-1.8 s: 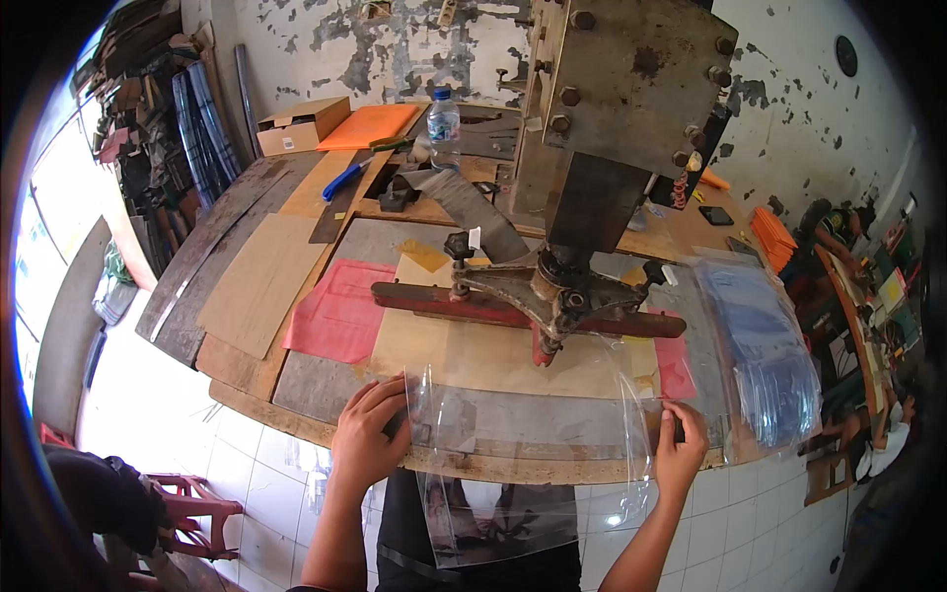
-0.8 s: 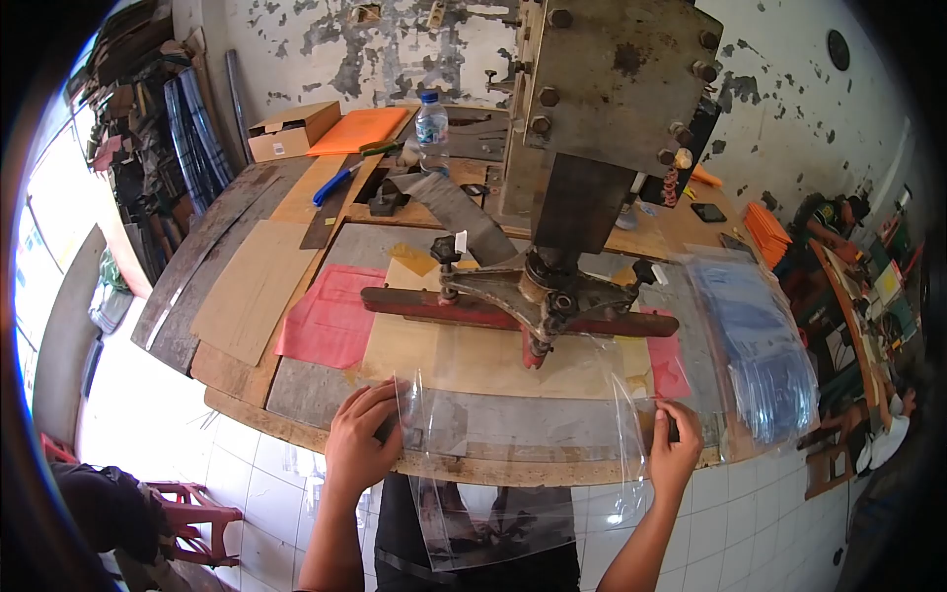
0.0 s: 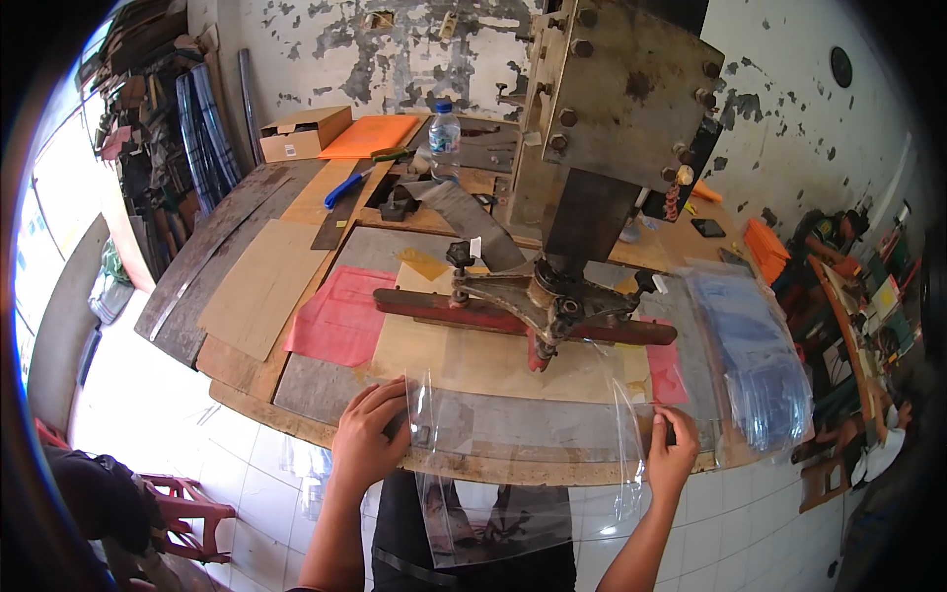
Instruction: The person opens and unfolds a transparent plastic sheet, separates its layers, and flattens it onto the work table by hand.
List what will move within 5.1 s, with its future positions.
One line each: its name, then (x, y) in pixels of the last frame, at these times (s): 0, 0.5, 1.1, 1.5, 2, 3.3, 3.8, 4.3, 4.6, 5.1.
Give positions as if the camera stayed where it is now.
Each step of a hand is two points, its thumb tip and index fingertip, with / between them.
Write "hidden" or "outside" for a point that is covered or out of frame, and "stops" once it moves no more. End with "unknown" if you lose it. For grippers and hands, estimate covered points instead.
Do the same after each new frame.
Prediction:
transparent plastic sheet: (521, 447) (522, 450) (522, 450) (532, 454) (522, 439) (511, 437) (515, 438) (516, 437) (517, 447) (510, 486)
left hand: (411, 419)/(410, 401) (407, 426)/(406, 401) (413, 423)/(410, 403) (417, 423)/(414, 403) (429, 416)/(434, 412) (414, 405)/(413, 416) (419, 403)/(417, 413) (422, 401)/(420, 409) (424, 405)/(418, 388) (392, 442)/(370, 432)
right hand: (659, 418)/(662, 412) (654, 414)/(648, 404) (630, 405)/(630, 392) (648, 452)/(649, 439) (639, 453)/(645, 434) (627, 445)/(629, 434) (618, 454)/(627, 440) (614, 459)/(623, 446) (612, 461)/(621, 453) (609, 497)/(619, 494)

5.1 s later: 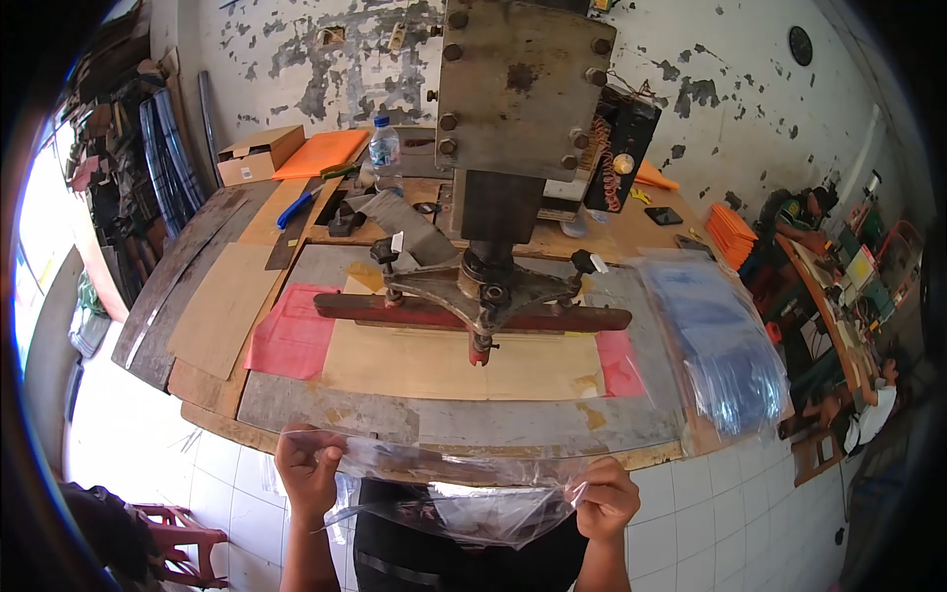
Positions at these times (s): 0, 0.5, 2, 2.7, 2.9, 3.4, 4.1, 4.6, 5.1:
transparent plastic sheet: (451, 485) (453, 513) (460, 535) (468, 513) (463, 486) (466, 442) (474, 441) (473, 436) (475, 433)
left hand: (337, 447)/(319, 439) (328, 460)/(312, 448) (443, 502)/(441, 494) (369, 471)/(352, 427) (354, 469)/(354, 432) (372, 388)/(361, 358) (388, 408)/(392, 392) stops
right hand: (557, 494)/(567, 490) (550, 513)/(557, 513) (525, 541)/(532, 535) (572, 508)/(577, 504) (587, 491)/(590, 484) (562, 435)/(595, 372) (551, 417)/(549, 359) (555, 425)/(554, 397) (555, 425)/(555, 393)

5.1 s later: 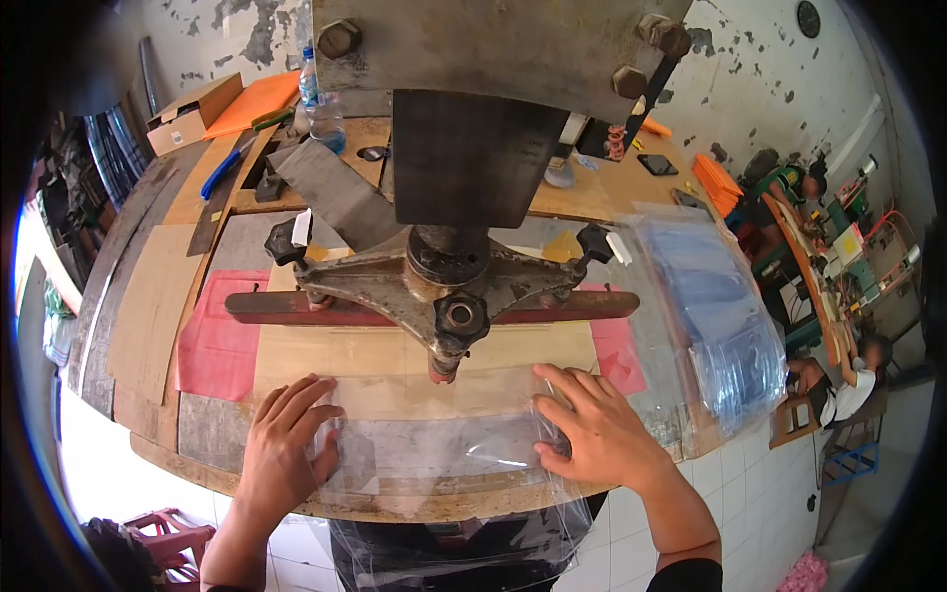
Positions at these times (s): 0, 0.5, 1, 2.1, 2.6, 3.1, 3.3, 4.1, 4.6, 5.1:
transparent plastic sheet: (444, 471) (447, 453) (453, 437) (452, 436) (448, 437) (438, 442) (440, 443) (441, 452) (440, 465) (442, 478)
left hand: (327, 436)/(335, 416) (330, 409)/(339, 384) (340, 394)/(350, 367) (339, 393)/(348, 367) (338, 398)/(348, 367) (336, 398)/(349, 363) (336, 396)/(348, 363) (336, 395)/(346, 367) (305, 457)/(311, 438) (310, 461)/(288, 400)
right hand: (544, 448)/(543, 410) (546, 415)/(542, 375) (551, 407)/(551, 364) (549, 404)/(549, 363) (548, 408)/(549, 365) (550, 407)/(550, 363) (550, 407)/(550, 364) (551, 406)/(553, 360) (564, 443)/(576, 402) (552, 420)/(579, 357)

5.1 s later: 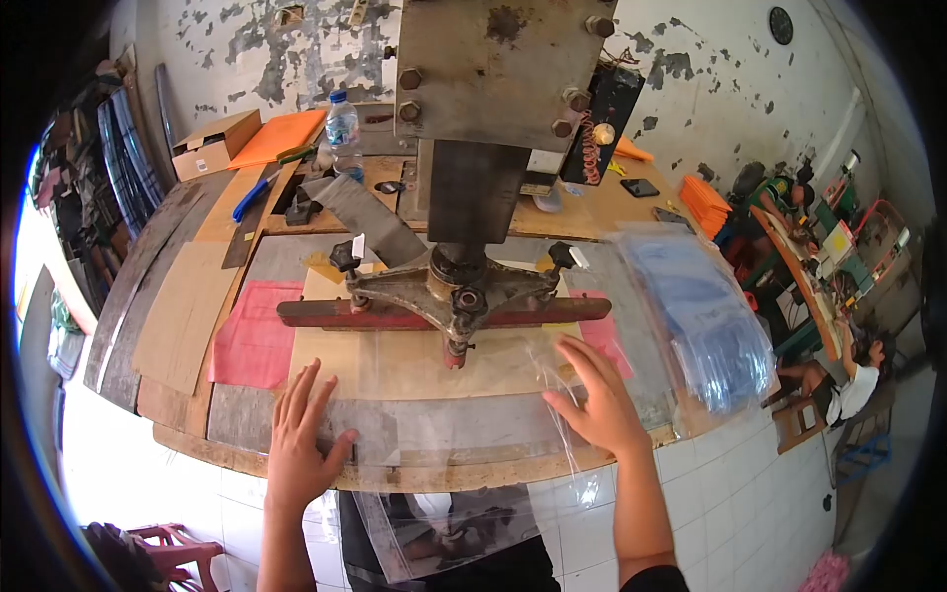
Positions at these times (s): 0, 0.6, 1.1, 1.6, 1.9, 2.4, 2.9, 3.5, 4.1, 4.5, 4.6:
left hand: (339, 434)/(326, 377) (357, 442)/(360, 369) unknown
right hand: (547, 392)/(566, 339) (529, 386)/(545, 342) stops

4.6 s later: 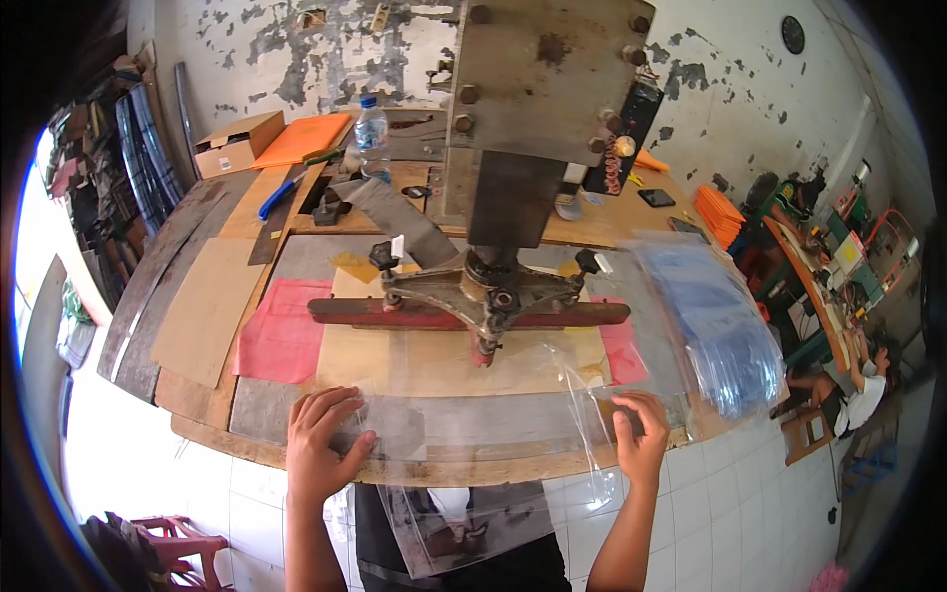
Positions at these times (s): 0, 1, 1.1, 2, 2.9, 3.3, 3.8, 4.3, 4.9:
transparent plastic sheet: (484, 441) (482, 447) (485, 458) (494, 487) (509, 493) (499, 497) (500, 497) (495, 502) (491, 523)
left hand: (372, 438)/(358, 407) (369, 444)/(356, 412) (370, 445)/(356, 411) (480, 532)/(460, 477) (515, 531)/(511, 516) (512, 567)/(511, 524) (501, 557)/(515, 527) (479, 513)/(493, 494) (481, 519)/(512, 501)
right hand: (613, 413)/(618, 401) (588, 402)/(589, 399) (598, 418)/(599, 414) (586, 482)/(586, 475) (573, 486)/(574, 482) (573, 487)/(572, 483) (568, 495)/(566, 491) (560, 500)/(559, 487) (526, 515)/(532, 490)

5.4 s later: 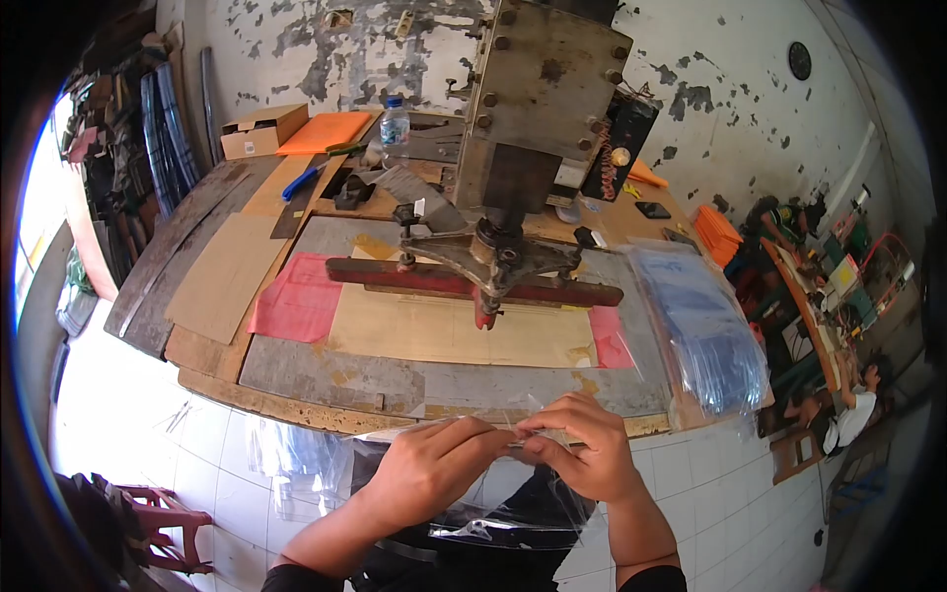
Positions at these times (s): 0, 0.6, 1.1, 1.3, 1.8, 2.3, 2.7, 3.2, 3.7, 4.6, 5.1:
transparent plastic sheet: (485, 477) (490, 469) (495, 446) (491, 451) (485, 437) (482, 433) (480, 432) (483, 435) stops
left hand: (489, 458)/(507, 436) (485, 445)/(477, 421) (415, 385)/(405, 381) (416, 407)/(410, 385) (409, 393)/(401, 365) (408, 382)/(403, 377) (401, 372)/(403, 371) (404, 378)/(401, 377) (401, 378)/(399, 363) (396, 390)/(393, 377) (393, 391)/(395, 374)
right hand: (520, 447)/(524, 426) (546, 410)/(548, 405) (592, 375)/(588, 376) (582, 380)/(578, 383) (584, 377)/(579, 379) (583, 375)/(582, 378) (586, 374)/(584, 376) (589, 372)/(578, 382) (589, 376)/(585, 365) (584, 393)/(575, 383) (580, 407)/(574, 395)

